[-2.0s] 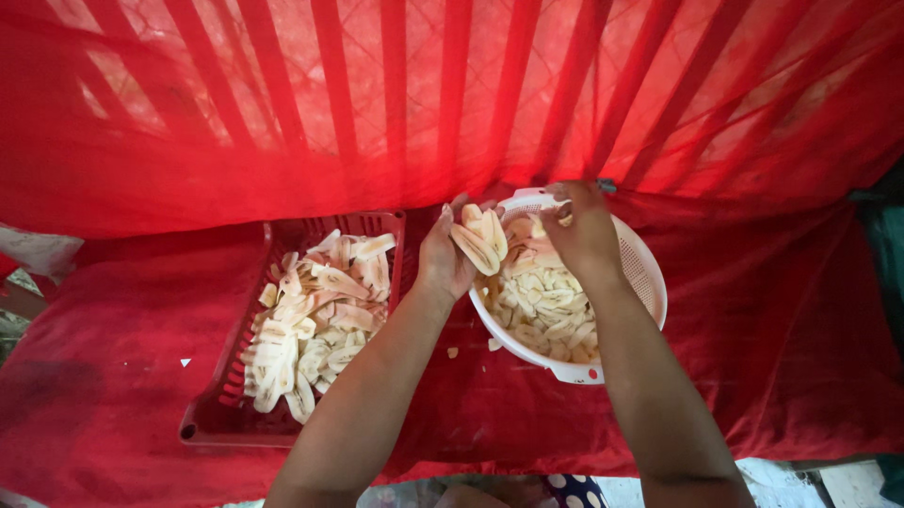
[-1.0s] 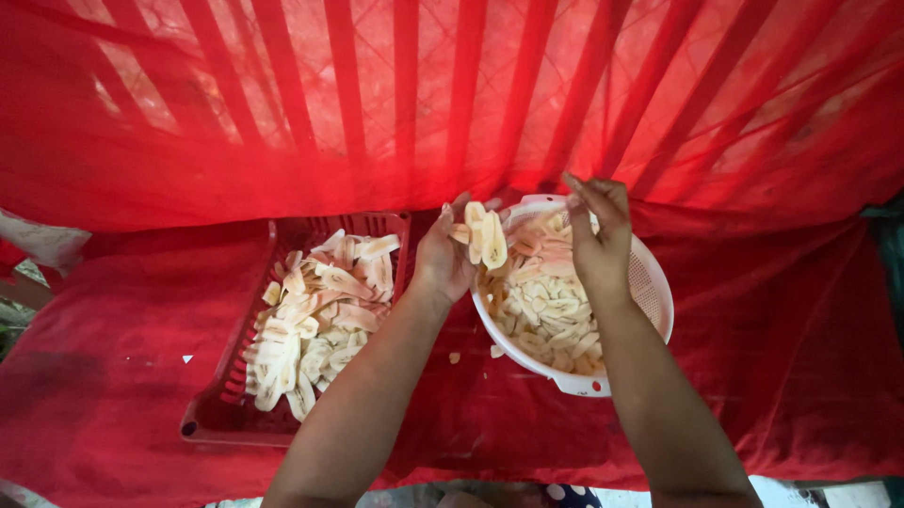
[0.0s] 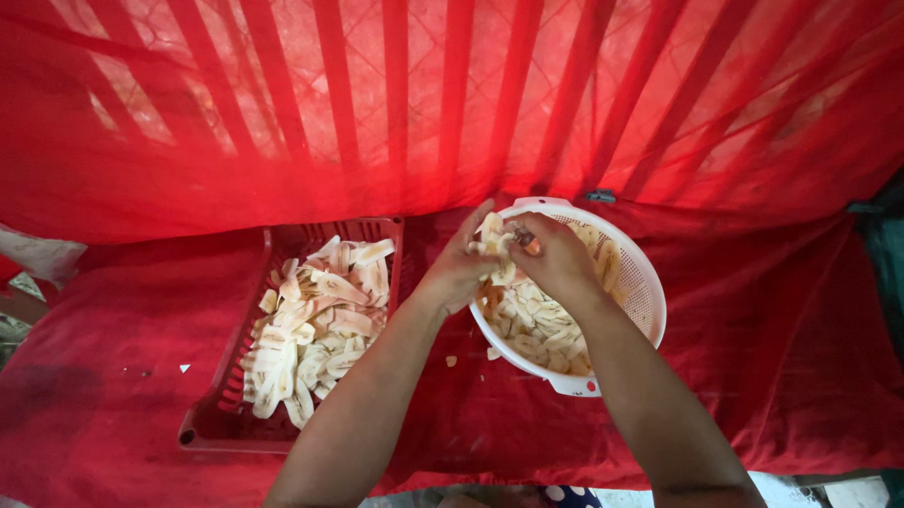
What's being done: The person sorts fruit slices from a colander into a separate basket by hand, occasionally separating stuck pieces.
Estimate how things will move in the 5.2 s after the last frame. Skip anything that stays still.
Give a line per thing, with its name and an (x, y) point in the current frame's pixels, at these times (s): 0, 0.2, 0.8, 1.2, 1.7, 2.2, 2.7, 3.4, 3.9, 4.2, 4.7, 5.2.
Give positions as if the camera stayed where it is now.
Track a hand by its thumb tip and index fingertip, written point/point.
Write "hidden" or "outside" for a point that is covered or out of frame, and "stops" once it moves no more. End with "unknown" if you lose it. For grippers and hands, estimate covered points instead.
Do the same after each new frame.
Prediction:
bunch of banana slices: (496, 248) (496, 247) (490, 241) (481, 237) (485, 249) (502, 238) (505, 244) (507, 237) hidden hidden hidden hidden
left hand: (502, 263)/(492, 204) (506, 270)/(499, 206) (492, 255)/(487, 202) (485, 228)/(481, 197) (477, 227)/(499, 227) (505, 246)/(515, 238) (503, 252)/(519, 240) (502, 242)/(520, 244) (535, 255)/(537, 219) (437, 232)/(437, 198) (337, 367)/(362, 307) (352, 366)/(376, 315)
right hand: (507, 246)/(508, 226) (511, 242)/(512, 227) (542, 215)/(545, 210) (499, 245)/(507, 233) (527, 223)/(527, 212) (520, 231)/(523, 225) (557, 205)/(556, 199) (528, 223)/(521, 219) (606, 184)/(590, 193) (557, 200)/(551, 205) (539, 211)/(539, 211) (534, 216)/(535, 214)

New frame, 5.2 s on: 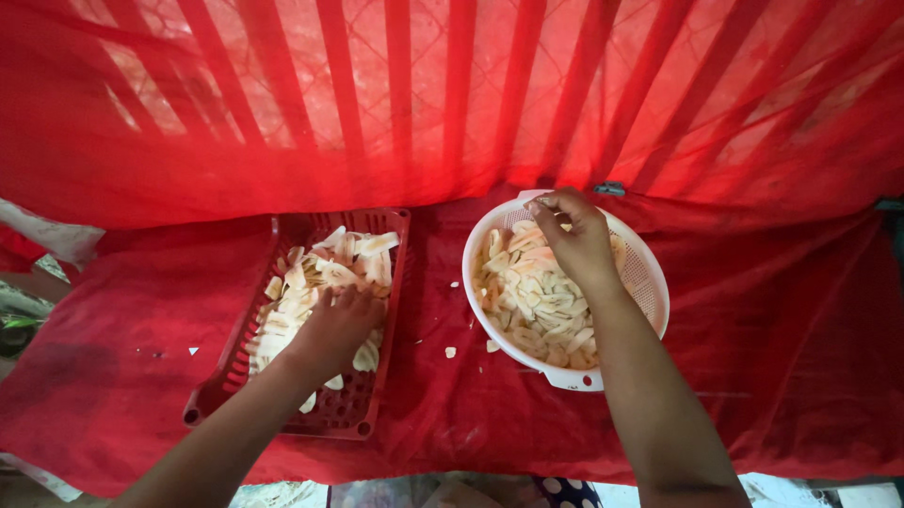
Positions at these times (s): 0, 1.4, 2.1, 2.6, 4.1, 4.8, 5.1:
bunch of banana slices: hidden (474, 235) (490, 255) (489, 252) (516, 232) stops
left hand: (351, 354)/(376, 305) (467, 228)/(477, 207) (486, 252)/(496, 227) (476, 237)/(491, 228) (514, 207)/(518, 202) (503, 216)/(514, 208) (502, 217)/(508, 207)
right hand: (533, 209)/(534, 208) (495, 248)/(487, 229) (503, 245)/(491, 224) (521, 224)/(514, 210) (535, 215)/(530, 201) (569, 194)/(561, 193) (526, 220)/(528, 209)

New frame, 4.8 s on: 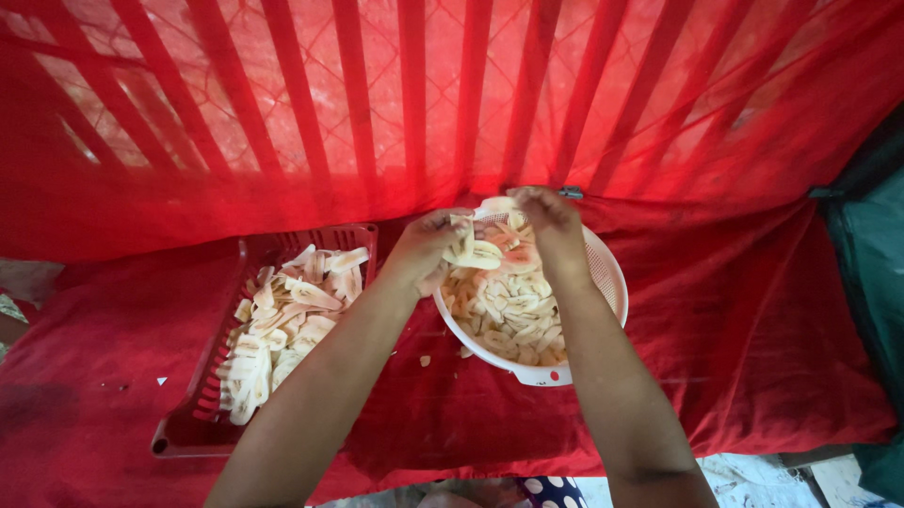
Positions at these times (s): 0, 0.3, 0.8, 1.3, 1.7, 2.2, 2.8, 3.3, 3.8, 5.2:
bunch of banana slices: hidden hidden hidden hidden hidden hidden (306, 295) (281, 290) (425, 248) (487, 237)
left hand: (464, 223)/(474, 216) (463, 225)/(469, 216) (470, 229)/(471, 220) (473, 225)/(472, 217) (473, 223)/(474, 214) (468, 203)/(472, 191) (323, 337)/(332, 295) (279, 301)/(284, 278) (418, 227)/(444, 230) (472, 255)/(492, 230)
right hand: (523, 200)/(516, 199) (485, 227)/(487, 216) (485, 230)/(488, 229) (492, 223)/(492, 213) (493, 219)/(493, 218) (535, 201)/(537, 195) (520, 199)/(521, 192) (514, 204)/(513, 197) (452, 261)/(448, 229) (514, 202)/(517, 174)

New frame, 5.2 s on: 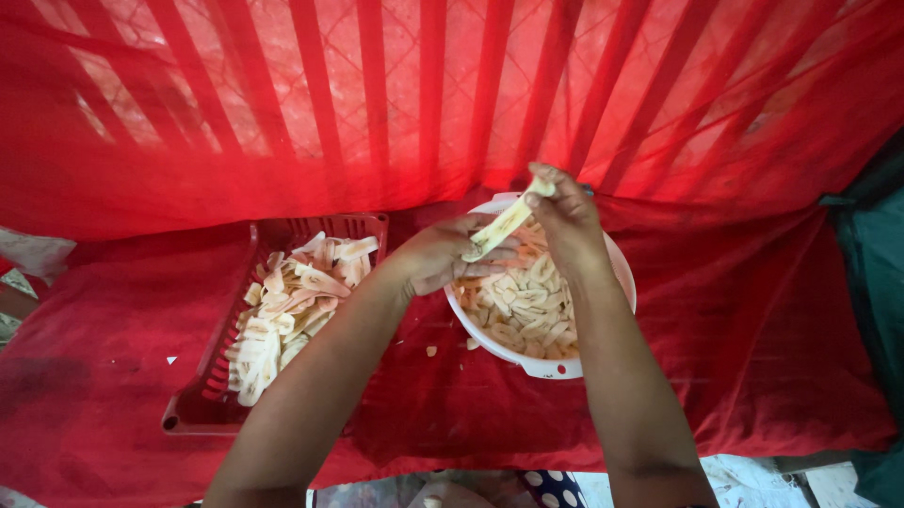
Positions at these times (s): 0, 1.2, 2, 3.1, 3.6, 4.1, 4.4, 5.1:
bunch of banana slices: hidden hidden (278, 242) (448, 238) (451, 236) (451, 240) (470, 208) (469, 195)
left hand: (486, 246)/(505, 222) (320, 299)/(335, 269) (286, 239)/(296, 237) (441, 221)/(443, 213) (459, 235)/(457, 212) (445, 234)/(449, 186) (459, 198)/(460, 148) (459, 187)/(452, 136)
right hand: (529, 195)/(533, 167) (532, 194)/(529, 200) (503, 212)/(501, 210) (484, 247)/(468, 222) (469, 260)/(457, 231) (534, 202)/(526, 182) (489, 229)/(478, 207) (540, 189)/(525, 189)

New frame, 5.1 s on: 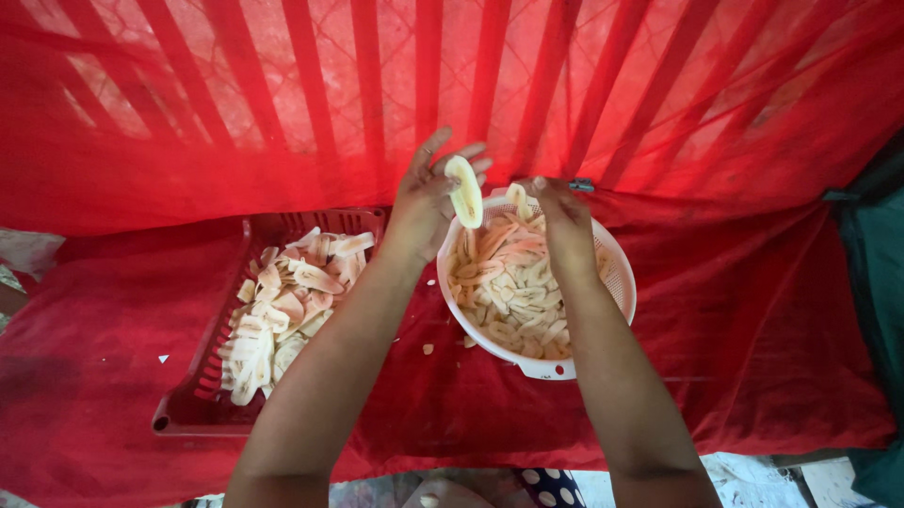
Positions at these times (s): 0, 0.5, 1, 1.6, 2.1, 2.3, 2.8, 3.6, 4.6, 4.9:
bunch of banana slices: (465, 192) (493, 203) hidden hidden hidden hidden hidden hidden hidden hidden
bunch of banana slices: hidden hidden hidden hidden hidden (246, 328) (287, 251) (412, 227) (437, 248) (436, 251)
left hand: (455, 183)/(447, 131) (478, 197)/(468, 143) (319, 329)/(321, 293) (276, 314)/(286, 290) (279, 313)/(280, 296) (253, 312)/(263, 282) (289, 247)/(296, 214) (403, 229)/(409, 192) (451, 258)/(446, 212) (449, 261)/(448, 212)
right hand: (539, 185)/(523, 185) (506, 208)/(504, 195) (563, 183)/(562, 179) (523, 196)/(520, 194) (517, 198)/(512, 196) (514, 201)/(508, 199) (449, 243)/(443, 226) (552, 209)/(547, 211) (463, 269)/(450, 245) (462, 262)/(446, 237)

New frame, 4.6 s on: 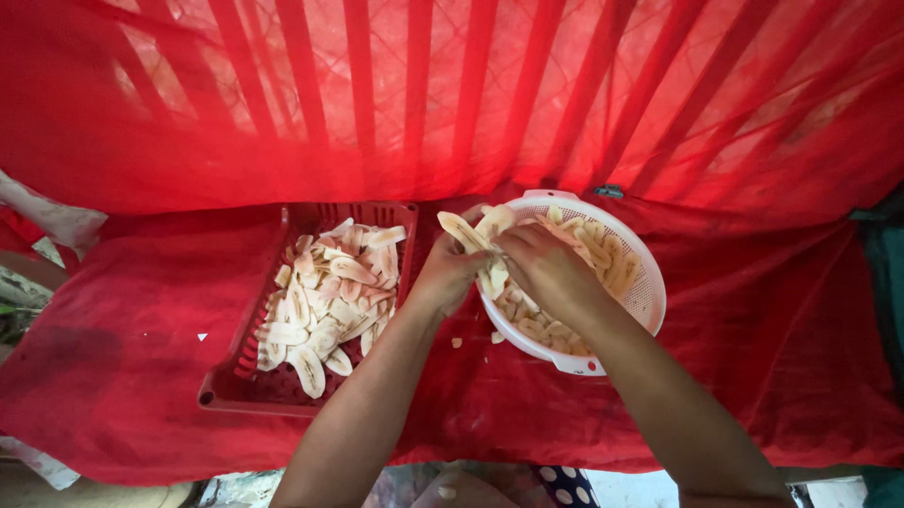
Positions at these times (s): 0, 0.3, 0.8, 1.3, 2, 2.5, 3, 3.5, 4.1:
left hand: (493, 255)/(489, 210) (492, 257)/(492, 210) (500, 268)/(513, 224) (491, 255)/(499, 215) (489, 252)/(496, 209) (489, 262)/(498, 208) (504, 273)/(513, 237) (489, 249)/(492, 201) (470, 231)/(473, 197)
right hand: (508, 265)/(496, 241) (508, 259)/(494, 234) (547, 206)/(538, 188) (555, 244)/(549, 224) (566, 225)/(563, 215) (546, 271)/(543, 261) (499, 253)/(504, 219) (571, 205)/(575, 205) (530, 263)/(524, 236)

